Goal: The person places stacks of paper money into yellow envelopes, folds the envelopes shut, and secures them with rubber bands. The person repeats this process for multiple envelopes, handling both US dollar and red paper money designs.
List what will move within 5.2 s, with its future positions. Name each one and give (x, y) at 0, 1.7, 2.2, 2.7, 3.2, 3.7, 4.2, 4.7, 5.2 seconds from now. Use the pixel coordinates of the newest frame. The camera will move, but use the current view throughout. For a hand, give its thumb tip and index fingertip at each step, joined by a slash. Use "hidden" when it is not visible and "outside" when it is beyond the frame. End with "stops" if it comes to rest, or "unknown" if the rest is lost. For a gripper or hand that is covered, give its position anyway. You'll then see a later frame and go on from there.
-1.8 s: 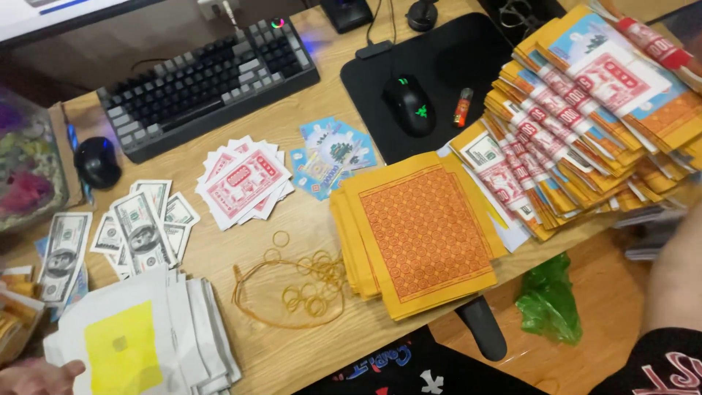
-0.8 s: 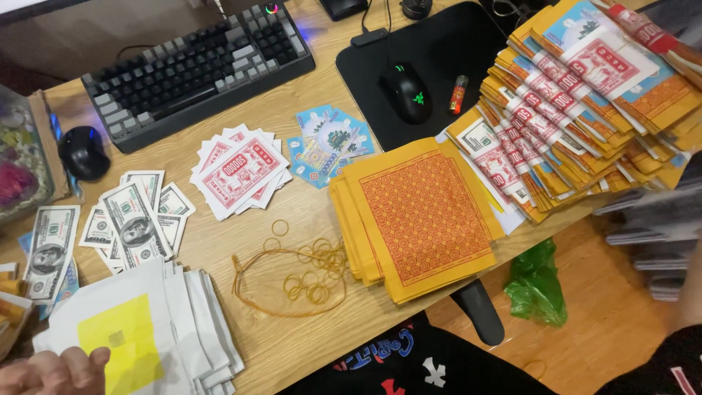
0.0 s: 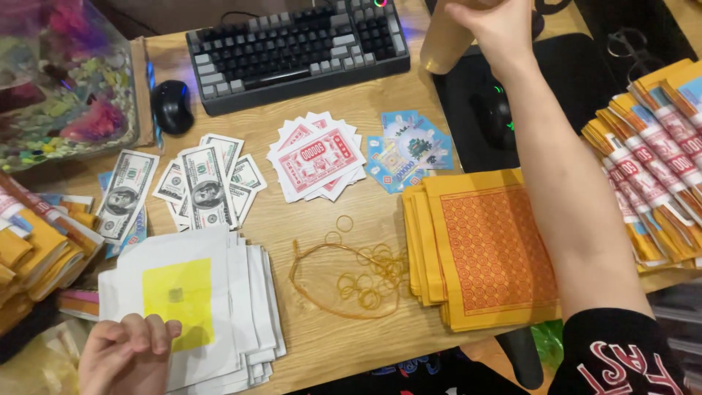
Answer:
translucent brownish tumbler: (450, 38) (507, 30) (546, 48) (569, 59) (590, 68) stops
yellow paper sheets with orange pattern: (494, 248) (494, 248) (494, 248) (494, 248) (494, 248) (501, 232) (513, 239) (487, 253) (350, 235)
white paper sheets with yellow square: (178, 302) (178, 302) (178, 302) (178, 302) (178, 302) (178, 302) (177, 300) (179, 310) (334, 263)
left hand: (129, 351)/(121, 337) (151, 334)/(139, 319) (157, 331)/(143, 315) (159, 332)/(147, 318) (305, 354)/(312, 349) (111, 362)/(101, 345) (145, 315)/(110, 312) (141, 327)/(131, 317) (364, 323)/(353, 285)
right hand: (444, 8)/outside (502, 10)/outside unknown

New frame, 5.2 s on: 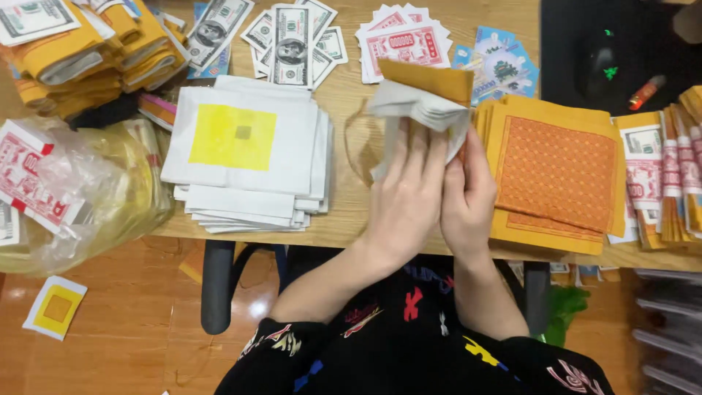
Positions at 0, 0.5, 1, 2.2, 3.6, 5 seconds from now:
yellow paper sheets with orange pattern: (439, 93) (447, 118) (469, 152) (432, 132) (417, 143) (550, 180)
white paper sheets with yellow square: (411, 121) (418, 140) (412, 183) (384, 161) (401, 185) (527, 215)
left hand: (428, 174)/(437, 124) (440, 186)/(438, 126) (463, 239)/(478, 171) (331, 103)/(331, 121) (348, 160)/(352, 123) (472, 181)/(504, 123)
right hand: (458, 160)/(466, 120) (457, 175)/(459, 134) (467, 176)/(480, 148) (462, 210)/(441, 159) (467, 183)/(479, 167) (592, 179)/(642, 115)

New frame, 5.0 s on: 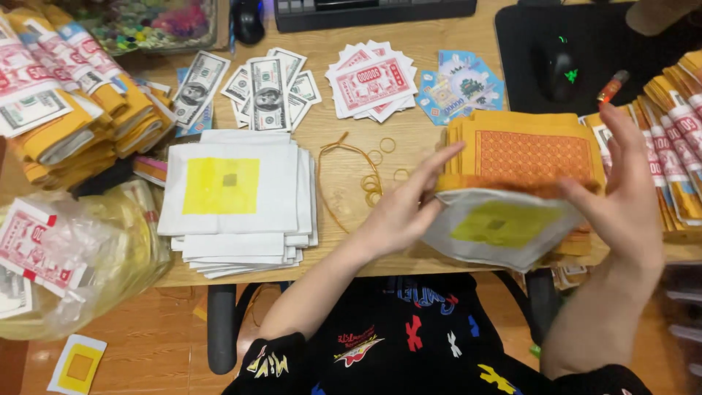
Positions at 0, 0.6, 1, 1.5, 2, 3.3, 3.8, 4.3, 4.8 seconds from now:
yellow paper sheets with orange pattern: (510, 192) (468, 205) (421, 143) (456, 262) (369, 231) (387, 219) (372, 209) (379, 181) (376, 179)
white paper sheets with yellow square: (502, 225) (468, 238) (441, 201) (470, 296) (410, 230) (417, 222) (404, 208) (406, 185) (407, 160)
blue paper banknote: (465, 83) (465, 83) (465, 83) (465, 83) (465, 83) (460, 88) (439, 70) (387, 176) (379, 181)
left hand: (441, 200)/(459, 144) (425, 232)/(451, 204) (368, 198)/(367, 196) (328, 283)/(380, 258) (363, 211)/(378, 192) (393, 219)/(395, 205) (378, 206)/(379, 196) (368, 173)/(367, 158) (370, 178)/(365, 160)
right hand: (554, 185)/(587, 120) (526, 240)/(512, 210) (479, 211)/(483, 178) (504, 223)/(482, 228) (467, 123)/(416, 118) (460, 106)/(448, 87) (448, 82)/(458, 70) (396, 154)/(389, 148) (381, 164)/(406, 139)

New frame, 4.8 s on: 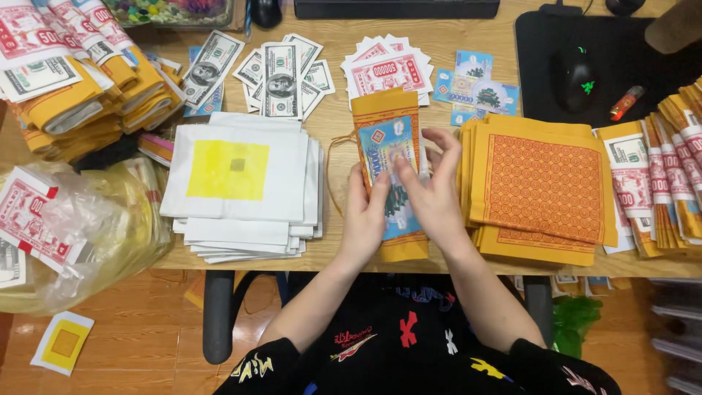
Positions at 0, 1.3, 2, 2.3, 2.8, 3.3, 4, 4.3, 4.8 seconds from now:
yellow paper sheets with orange pattern: (391, 176) (441, 179) (429, 155) (423, 156) (370, 172) (333, 175) (332, 179) (330, 178) (347, 179)
white paper sheets with yellow square: (423, 159) hidden hidden hidden hidden (370, 174) (368, 179) (367, 178) (361, 117)
blue paper banknote: (393, 178) (440, 182) (430, 161) (418, 164) (373, 177) (332, 177) (331, 178) (330, 177) (346, 175)
paper US hundred-dollar bill: (280, 81) (280, 74) (389, 121) hidden hidden hidden hidden hidden hidden
red and white paper banknote: (388, 75) (388, 75) (388, 75) (388, 75) (388, 75) (385, 77) (389, 71) (378, 51) (373, 165)
left hand: (384, 175)/(379, 156) (288, 86)/(278, 87) (378, 170)/(388, 158) (391, 172)/(392, 145) (362, 181)/(353, 167) (326, 180)/(322, 160) (323, 180)/(325, 156) (322, 177)/(322, 157) (331, 162)/(322, 140)
right hand: (398, 161)/(424, 137) (436, 177)/(437, 163) (431, 157)/(444, 125) (416, 165)/(449, 122) (403, 160)/(429, 110) (399, 111)/(378, 75) (396, 96)/(385, 63) (406, 71)/(390, 44) (385, 188)/(360, 160)

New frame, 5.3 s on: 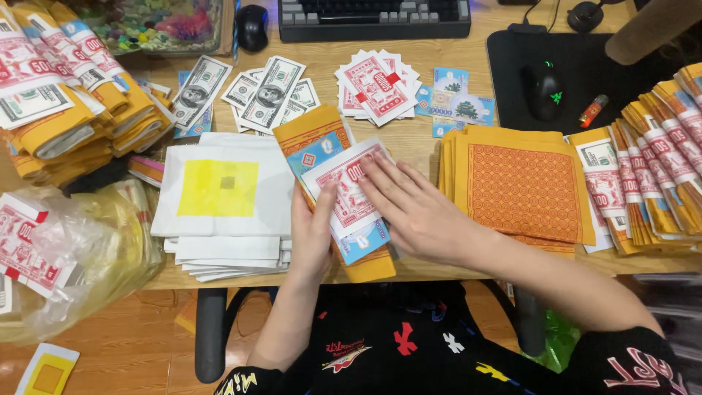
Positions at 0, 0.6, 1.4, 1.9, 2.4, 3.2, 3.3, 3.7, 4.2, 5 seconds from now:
yellow paper sheets with orange pattern: (335, 194) (370, 191) (347, 202) (353, 207) (374, 226) (364, 207) (382, 203) (405, 195) (372, 191) (418, 195)
white paper sheets with yellow square: (350, 134) (364, 159) (393, 242) (394, 247) (403, 226) (405, 238) (382, 160) (394, 163) (370, 182) (429, 155)
blue paper banknote: (338, 197) (373, 200) (350, 207) (355, 218) (372, 237) (369, 220) (381, 222) (404, 211) (406, 216) (409, 224)
red and white paper banknote: (351, 187) (381, 210) (357, 211) (364, 222) (382, 241) (376, 225) (388, 226) (411, 213) (396, 184) (413, 224)
yellow rubber band: hidden hidden (401, 190) (403, 192) (405, 203) (413, 205) (422, 208) (374, 224) (397, 218) (415, 221)
left hand: (330, 182)/(314, 158) (370, 211)/(363, 179) (331, 197)/(326, 169) (338, 205)/(344, 179) (361, 219)/(373, 201) (355, 211)/(359, 187) (368, 216)/(366, 189) (394, 230)/(370, 211) (396, 227)/(395, 252) (408, 242)/(395, 164)
right hand: (386, 213)/(361, 181) (383, 203)/(396, 180) (408, 201)/(403, 194) (405, 192)/(403, 188) (401, 224)/(394, 218) (422, 225)/(418, 192) (407, 225)/(413, 188) (414, 203)/(426, 192) (388, 207)/(396, 196) (428, 206)/(442, 193)

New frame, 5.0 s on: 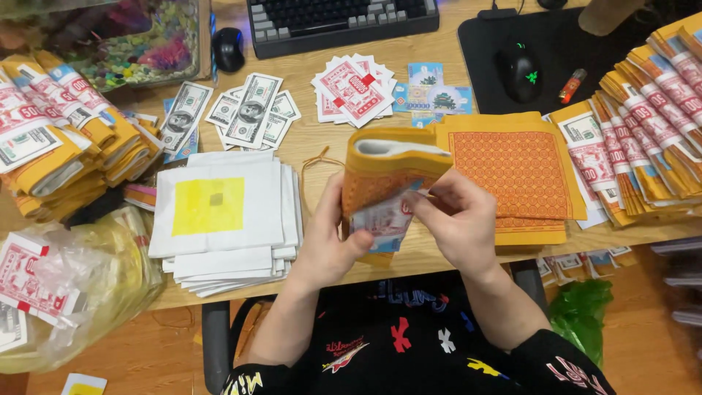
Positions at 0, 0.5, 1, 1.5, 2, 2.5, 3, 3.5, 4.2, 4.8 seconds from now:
yellow paper sheets with orange pattern: (389, 189) (358, 201) (346, 175) (412, 158) (386, 166) (395, 172) (386, 186) (342, 180) outside outside
white paper sheets with yellow square: (395, 148) (399, 251) (389, 221) (389, 181) (390, 142) (390, 104) (363, 121) hidden hidden hidden
blue paper banknote: (384, 217) (358, 207) (351, 189) (406, 169) (382, 177) (394, 185) (384, 198) (354, 190) outside outside
red and white paper banknote: (386, 217) (367, 208) (359, 194) (409, 171) (390, 177) (399, 186) (390, 194) (361, 189) outside outside
yellow rubber band: (389, 214) (369, 182) (360, 195) (401, 186) (389, 192) (395, 199) (391, 207) (367, 200) hidden hidden
left hand: (378, 235)/(363, 161) (340, 169)/(354, 161) (332, 162)/(337, 143) (371, 187)/(370, 164) (368, 158)/(365, 146) (362, 174)/(354, 150) (375, 181)/(364, 160) (325, 157)/(327, 153) (341, 220)/(343, 187) (357, 218)/(366, 191)
right hand: (403, 199)/(415, 184) (391, 193)/(387, 186) (402, 183)/(390, 167) (422, 147)/(417, 133) (389, 170)/(388, 144) (382, 182)/(401, 141) (374, 201)/(382, 152) (377, 229)/(371, 203) outside outside

